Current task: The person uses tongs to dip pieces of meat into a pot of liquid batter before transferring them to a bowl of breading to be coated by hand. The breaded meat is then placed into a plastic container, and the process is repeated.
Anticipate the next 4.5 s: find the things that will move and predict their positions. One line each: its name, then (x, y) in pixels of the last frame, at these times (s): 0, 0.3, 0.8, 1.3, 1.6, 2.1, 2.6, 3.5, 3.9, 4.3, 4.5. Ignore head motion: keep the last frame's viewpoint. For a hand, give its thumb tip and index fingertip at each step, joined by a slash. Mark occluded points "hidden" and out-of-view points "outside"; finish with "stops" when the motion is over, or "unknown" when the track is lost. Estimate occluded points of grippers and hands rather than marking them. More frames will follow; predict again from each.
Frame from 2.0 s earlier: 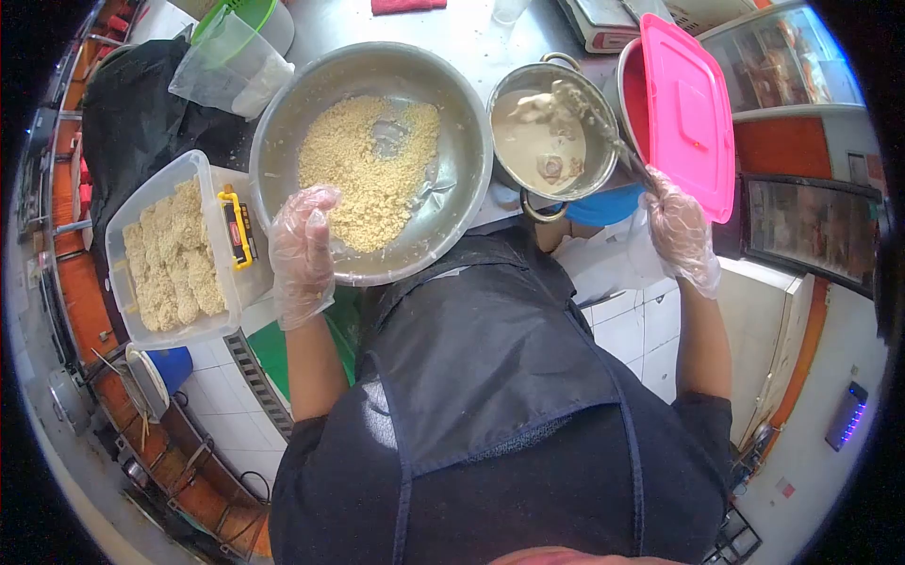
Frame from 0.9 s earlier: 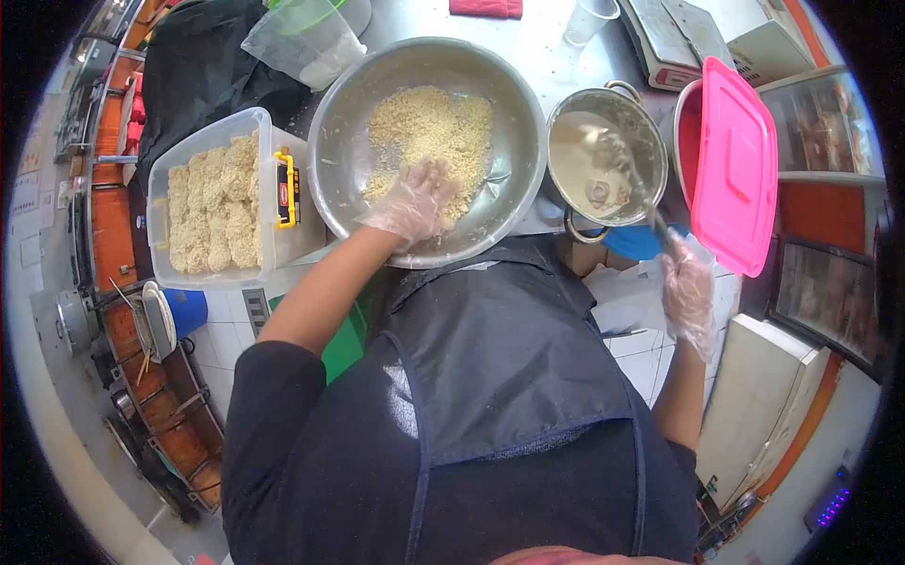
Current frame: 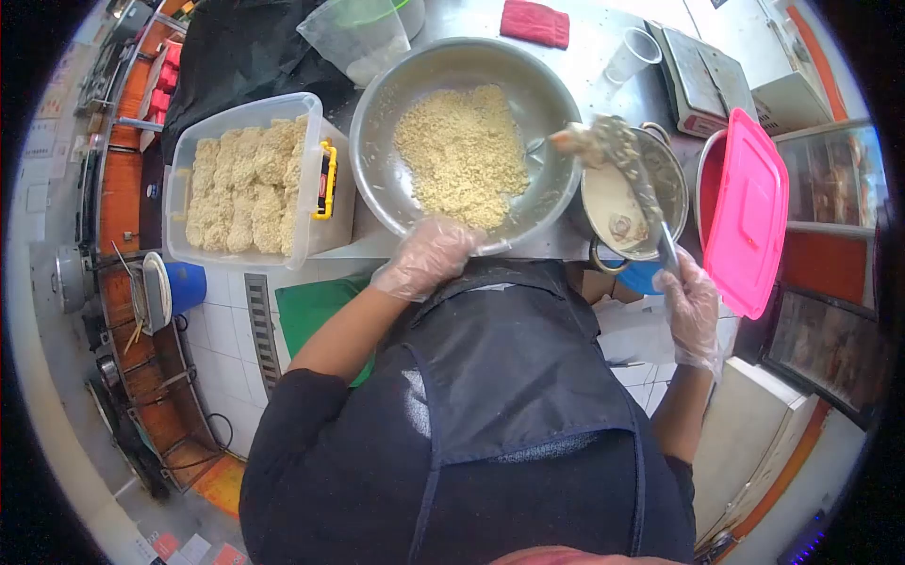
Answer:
metal tongs: (646, 198) (580, 182) (618, 220) (639, 236) stops
large steel bowl of breading: (465, 147) (465, 173) (459, 177) stops
piece of battered meat: (577, 141) (453, 153) (453, 153) (453, 153) (453, 153) (453, 153) (441, 156) (444, 169) (447, 158) (447, 158) (446, 166)
left hand: (470, 252)/(474, 240) (461, 276)/(471, 263) (436, 171)/(401, 140) (467, 215)/(459, 221) (428, 173)/(424, 184) (384, 173)/(405, 168) (398, 199)/(412, 192) (375, 169)/(377, 169) (453, 202)/(452, 207) (378, 180)/(391, 180) (394, 194)/(408, 184)
right hand: (668, 272)/(672, 241) (613, 234)/(620, 201) (604, 237)/(609, 197) (465, 231)/(469, 230) (489, 180)/(490, 182) (476, 140)/(471, 136) (425, 158)/(420, 168) (458, 198)/(459, 165) (466, 229)/(469, 229) (477, 131)/(476, 126) (439, 154)/(432, 160)

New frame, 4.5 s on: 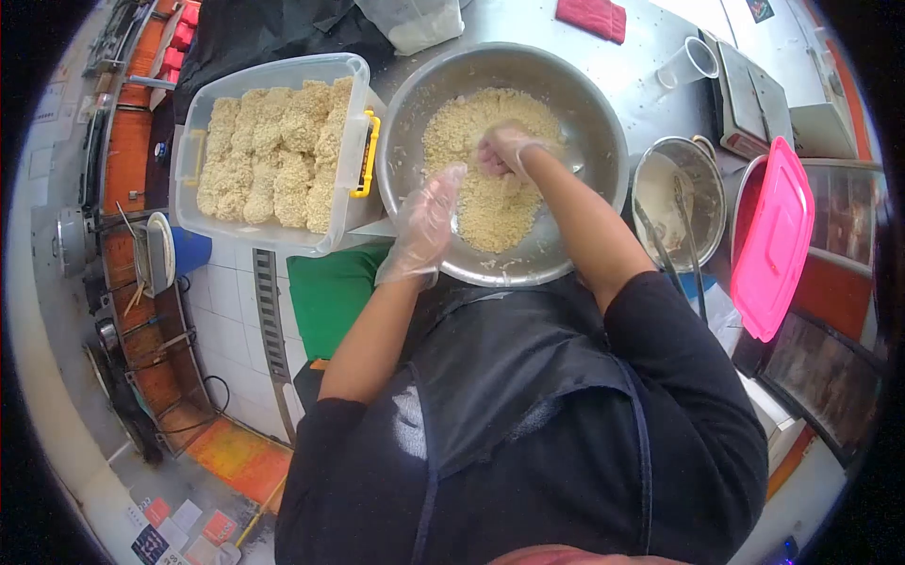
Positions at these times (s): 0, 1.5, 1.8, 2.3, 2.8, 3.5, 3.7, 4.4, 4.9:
metal tongs: (679, 243) (679, 243) (679, 243) (679, 243) (679, 243) (679, 243) (679, 243) (679, 243) (711, 221)
piece of battered meat: (493, 150) (508, 138) (514, 142) (340, 56) (264, 131) (252, 168) (252, 168) hidden hidden
left hand: (445, 178)/(457, 167) (166, 222)/(190, 197) (165, 225)/(190, 197) (171, 221)/(191, 197) (166, 226)/(190, 200) (163, 219)/(191, 195) (171, 209)/(200, 189) (455, 163)/(440, 138) (562, 266)/(551, 229)
right hand: (487, 136)/(478, 141) (497, 138)/(514, 126) (516, 127)/(524, 115) (300, 58)/(315, 31) (237, 162)/(256, 145) (214, 207)/(204, 164) (308, 91)/(316, 61) (692, 271)/(715, 249) (733, 250)/(741, 228)

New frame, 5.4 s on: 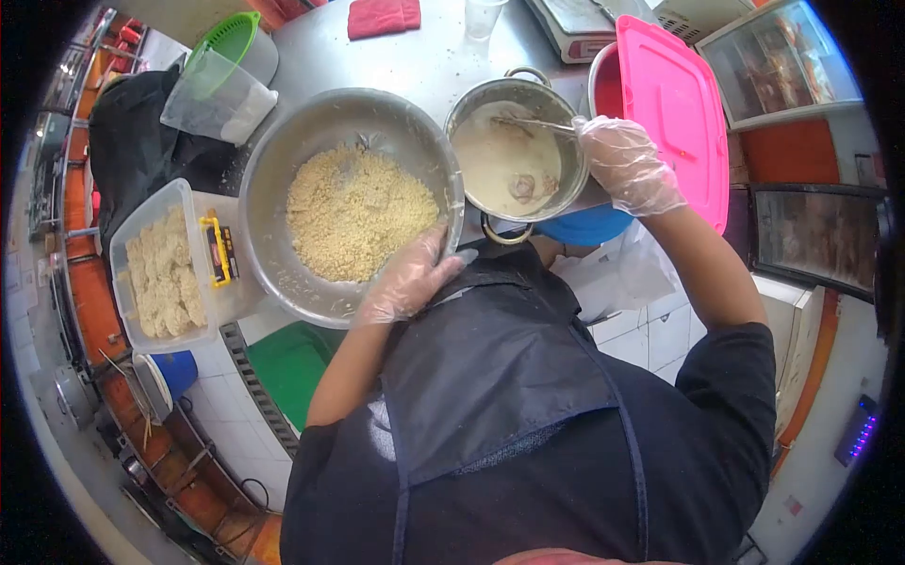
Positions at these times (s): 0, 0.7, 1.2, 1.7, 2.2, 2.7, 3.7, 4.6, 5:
metal tongs: (554, 127) (560, 134) (555, 145) (572, 135) (570, 192) (592, 152) (533, 163) (357, 225) (351, 239)
piece of battered meat: hidden (509, 129) (490, 147) (495, 126) (496, 177) (545, 121) (451, 128) (282, 229) (282, 229)
left hand: (459, 259)/(450, 222) (390, 243)/(380, 222) (376, 243)/(364, 223) (330, 238)/(319, 225) (392, 204)/(361, 170) (352, 216)/(343, 201) (284, 207)/(280, 206) (282, 210)/(285, 205) (332, 239)/(317, 243)
right hand: (591, 138)/(589, 134) (619, 154)/(613, 143) (603, 169)/(593, 157) (639, 168)/(625, 144) (635, 224)/(620, 194) (645, 199)/(636, 176) (616, 222)/(603, 184) (448, 215)/(441, 163) (410, 229)/(417, 202)

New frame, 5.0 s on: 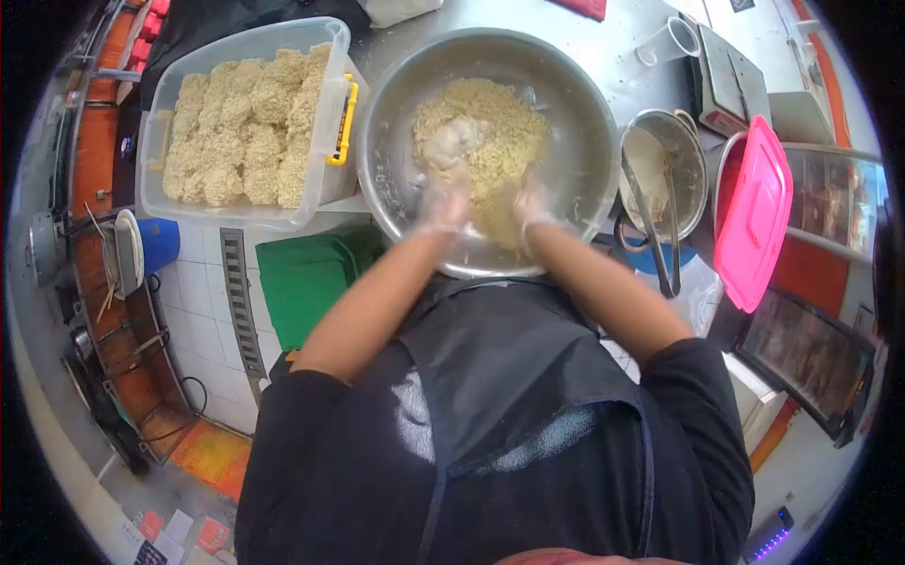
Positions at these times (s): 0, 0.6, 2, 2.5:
piece of battered meat: (454, 141) (454, 141) (483, 219) (461, 157)
left hand: (469, 170)/(434, 165) (462, 169)/(431, 178) (426, 211)/(430, 196) (420, 135)/(402, 119)
right hand: (509, 191)/(524, 169) (460, 190)/(466, 176) (474, 234)/(463, 207) (522, 178)/(500, 157)

